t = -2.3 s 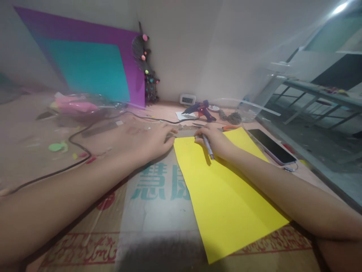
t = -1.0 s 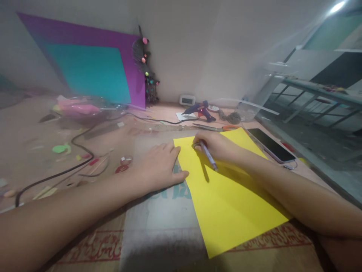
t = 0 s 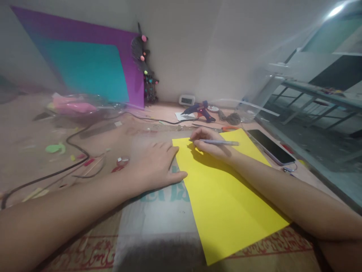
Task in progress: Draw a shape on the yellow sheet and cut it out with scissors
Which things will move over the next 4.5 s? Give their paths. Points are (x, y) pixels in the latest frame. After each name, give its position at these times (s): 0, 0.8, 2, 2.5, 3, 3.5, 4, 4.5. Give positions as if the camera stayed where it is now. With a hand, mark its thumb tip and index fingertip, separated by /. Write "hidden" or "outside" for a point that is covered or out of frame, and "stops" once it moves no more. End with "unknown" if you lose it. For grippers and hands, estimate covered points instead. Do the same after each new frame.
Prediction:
lavender mechanical pencil: (218, 142) (214, 137) (208, 138) (208, 138) (211, 132) (236, 114) (257, 133) (219, 143)
left hand: (185, 173)/(177, 153) (186, 165)/(180, 152) (183, 159)/(186, 158) (182, 158)/(185, 158) (176, 156)/(183, 153) (179, 157)/(174, 145) (177, 156)/(178, 142) (175, 152)/(177, 143)
right hand: (194, 143)/(193, 139) (189, 147)/(194, 147) (229, 109)/(229, 131) (226, 108)/(227, 131) (231, 99)/(226, 127) (240, 91)/(214, 114) (209, 129)/(205, 130) (193, 145)/(203, 147)

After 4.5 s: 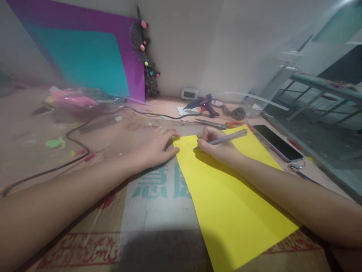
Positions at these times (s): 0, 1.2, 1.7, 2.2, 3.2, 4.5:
lavender mechanical pencil: (224, 139) (221, 142) (221, 143) (221, 149) (222, 150) (217, 157)
right hand: (196, 141)/(207, 143) (196, 144)/(206, 146) (196, 145)/(206, 147) (194, 151)/(205, 152) (193, 152)/(204, 153) (185, 160)/(199, 160)

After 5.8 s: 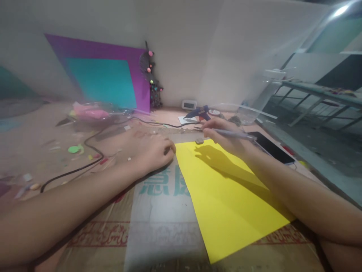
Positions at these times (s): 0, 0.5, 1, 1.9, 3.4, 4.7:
lavender mechanical pencil: (226, 133) (210, 137) (197, 134) (197, 136) (199, 135) hidden
left hand: (171, 151)/(174, 152) (181, 160)/(182, 156) stops
right hand: (202, 129)/(203, 130) (191, 142)/(190, 140) (181, 139)/(186, 140) stops

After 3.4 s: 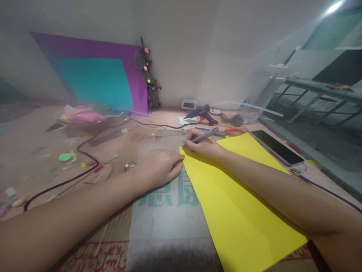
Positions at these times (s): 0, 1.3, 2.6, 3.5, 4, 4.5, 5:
lavender mechanical pencil: (202, 137) hidden (202, 136) (206, 134) (212, 130) (221, 140) (206, 154)
left hand: (181, 164)/(183, 162) (181, 164)/(183, 160) (181, 164)/(184, 162) (181, 164)/(183, 162) (181, 164)/(183, 161) (181, 164)/(183, 161) (184, 169)/(191, 164)

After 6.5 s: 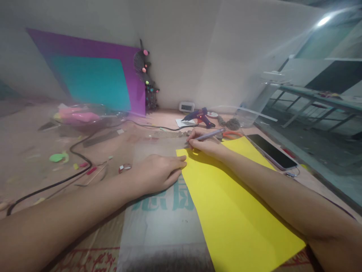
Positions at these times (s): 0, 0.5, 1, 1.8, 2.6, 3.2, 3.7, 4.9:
lavender mechanical pencil: (206, 136) (201, 137) (202, 137) (201, 138) (206, 135) (206, 137) (209, 132) (199, 143)
left hand: (180, 171)/(186, 167) (179, 171)/(186, 168) (179, 171)/(186, 167) (180, 172)/(186, 167) (180, 171)/(185, 168) (179, 172)/(186, 166) (179, 172)/(186, 167) (180, 169)/(179, 167)
right hand: (189, 144)/(189, 143) (187, 144)/(189, 146) (188, 144)/(189, 146) (188, 145)/(189, 146) (193, 144)/(195, 146) (194, 144)/(196, 146) (197, 146)/(201, 147) (193, 135)/(190, 132)

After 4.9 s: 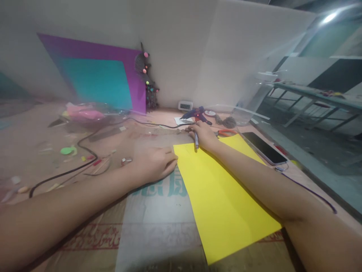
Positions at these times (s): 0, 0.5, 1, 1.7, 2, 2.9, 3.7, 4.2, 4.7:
lavender mechanical pencil: (196, 140) (196, 142) (196, 141) (195, 140) (199, 138) (213, 175) (205, 172) (210, 165) (208, 157)
left hand: (176, 162)/(175, 161) (174, 160)/(174, 160) (174, 159)/(175, 158) (174, 159)/(175, 158) (176, 160)/(177, 159) (187, 197)/(192, 186) (185, 200)/(193, 189) (185, 200)/(193, 189) unknown
right hand: (190, 132)/(187, 129) (187, 133)/(184, 131) (188, 133)/(185, 130) (191, 132)/(187, 129) (193, 132)/(191, 130) (195, 167)/(191, 169) (191, 165)/(189, 169) (196, 157)/(194, 160) (193, 151)/(192, 152)

